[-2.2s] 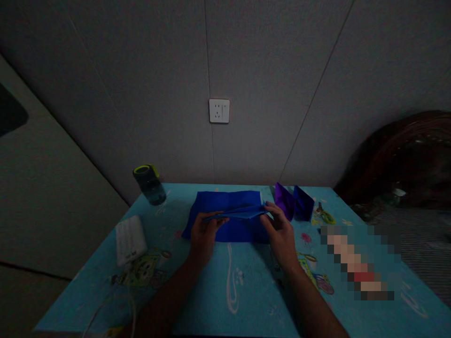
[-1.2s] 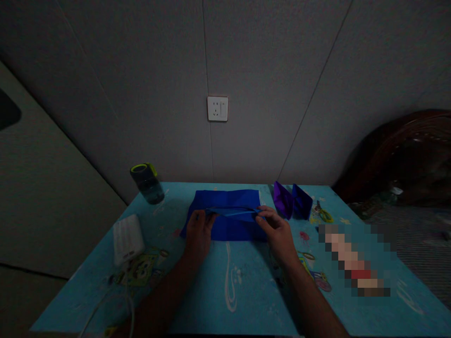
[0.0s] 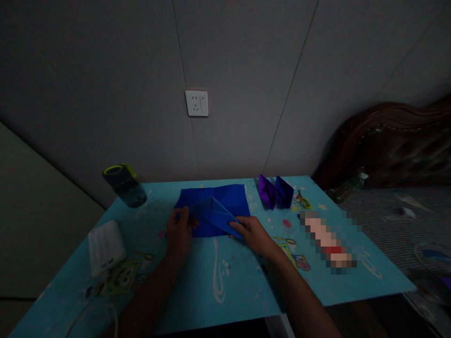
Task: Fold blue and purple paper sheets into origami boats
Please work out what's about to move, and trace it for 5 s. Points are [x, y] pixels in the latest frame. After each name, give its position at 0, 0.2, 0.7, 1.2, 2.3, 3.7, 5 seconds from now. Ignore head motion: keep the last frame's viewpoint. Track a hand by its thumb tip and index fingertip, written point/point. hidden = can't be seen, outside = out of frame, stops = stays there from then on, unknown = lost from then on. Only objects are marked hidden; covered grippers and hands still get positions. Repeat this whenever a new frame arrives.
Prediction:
light blue origami paper: [213, 213] [211, 215] [211, 206] [210, 204] [217, 203] [228, 208] [206, 206]
left hand: [188, 208]/[185, 213] [187, 208]/[185, 214] [189, 209]/[187, 214] [189, 208]/[188, 215] [197, 212]/[195, 212] [218, 229]/[214, 208] [211, 224]/[216, 225]
right hand: [230, 224]/[230, 236] [231, 222]/[229, 229] [239, 212]/[242, 210] [242, 211]/[236, 211] [244, 207]/[241, 201] [257, 202]/[259, 199] [216, 238]/[207, 226]

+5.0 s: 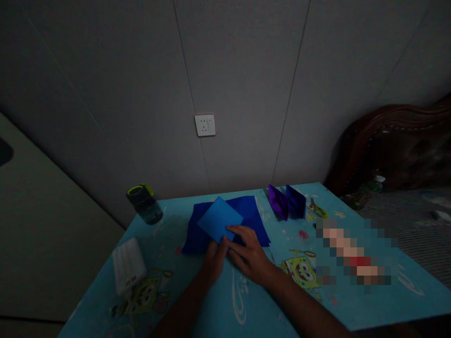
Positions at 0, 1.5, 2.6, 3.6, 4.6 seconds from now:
light blue origami paper: [220, 220] [242, 252] [239, 227] [235, 237] [237, 238]
left hand: [226, 238]/[231, 238] [231, 243]/[220, 256] [223, 237]/[225, 240] [231, 245]/[233, 235] [233, 242]/[232, 249]
right hand: [233, 252]/[223, 240] [256, 223]/[247, 236] [256, 227]/[249, 221] [244, 239]/[242, 239] [249, 226]/[247, 226]

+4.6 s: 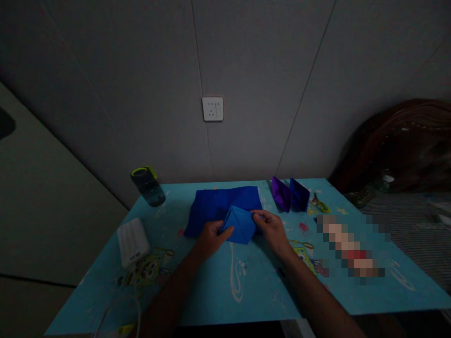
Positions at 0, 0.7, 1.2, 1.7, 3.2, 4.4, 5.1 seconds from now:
light blue origami paper: [239, 224] [233, 216] [229, 219] [226, 225] [227, 215] [236, 217] [234, 224]
left hand: [234, 228]/[233, 234] [219, 217]/[218, 204] [234, 231]/[229, 208] [228, 231]/[227, 218] [224, 217]/[230, 214] [229, 221]/[228, 219] [228, 231]/[221, 225]
right hand: [252, 214]/[249, 215] [241, 226]/[236, 213] [238, 237]/[226, 226] [238, 229]/[236, 217] [236, 235]/[230, 220] [241, 228]/[242, 209] [241, 231]/[246, 229]

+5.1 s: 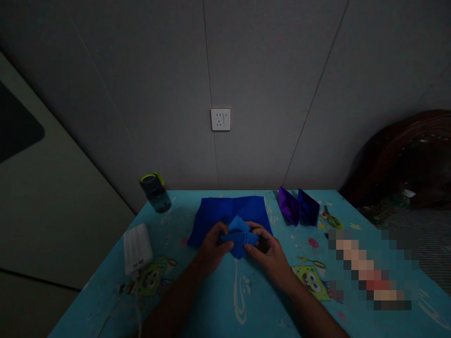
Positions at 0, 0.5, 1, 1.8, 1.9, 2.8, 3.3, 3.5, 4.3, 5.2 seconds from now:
light blue origami paper: [239, 237] [244, 239] [244, 242] [241, 235] [242, 238] [248, 234] [253, 231] [257, 228] [240, 247] [244, 244]
left hand: [233, 243]/[225, 237] [239, 244]/[237, 226] [239, 242]/[238, 242] [243, 244]/[240, 229] [245, 249]/[244, 236] [229, 229]/[223, 227] [237, 238]/[229, 241] [243, 248]/[241, 241] [241, 241]/[247, 239] [250, 256]/[250, 233]
right hand: [246, 245]/[251, 242] [246, 240]/[246, 225] [248, 240]/[244, 236] [249, 239]/[249, 235] [247, 239]/[249, 230] [275, 223]/[277, 225] [254, 236]/[253, 229] [260, 231]/[254, 224] [244, 248]/[235, 238] [250, 239]/[247, 253]

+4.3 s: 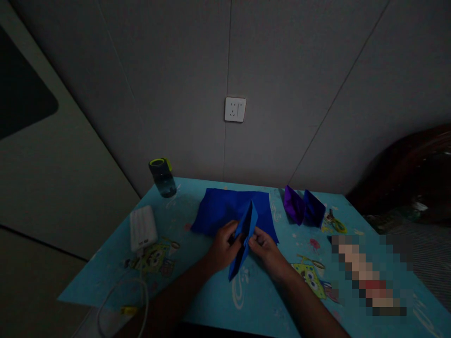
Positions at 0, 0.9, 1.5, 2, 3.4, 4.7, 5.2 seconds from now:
light blue origami paper: [244, 238] [248, 236] [258, 242] [265, 240] [248, 229] [246, 230] [248, 224]
left hand: [245, 233]/[252, 231] [254, 248]/[254, 226] [260, 255]/[259, 261] [264, 261]/[261, 261] [256, 256]/[250, 260] [253, 258]/[249, 275] [250, 231]/[249, 224]
right hand: [249, 240]/[240, 230] [256, 232]/[250, 245] [269, 230]/[255, 231] [284, 220]/[269, 220] [253, 234]/[239, 239] unknown

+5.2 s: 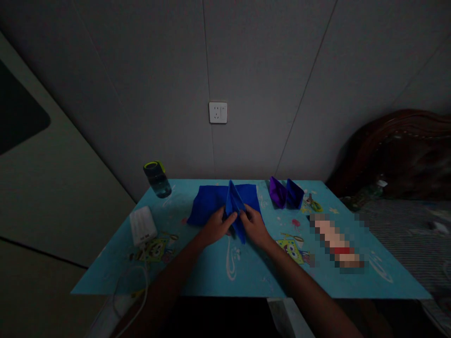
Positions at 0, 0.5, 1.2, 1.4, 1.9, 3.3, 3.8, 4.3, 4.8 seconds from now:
light blue origami paper: [235, 210] [232, 221] [233, 224] [234, 227] [235, 236] [238, 220] [237, 218] [229, 211] [234, 227]
right hand: [239, 209]/[232, 206] [237, 215]/[231, 207] [237, 221]/[230, 218] [237, 223]/[230, 217] [241, 213]/[237, 216] [241, 216]/[238, 224] [238, 216]/[238, 226] [231, 222]/[229, 232] [240, 220]/[235, 228]

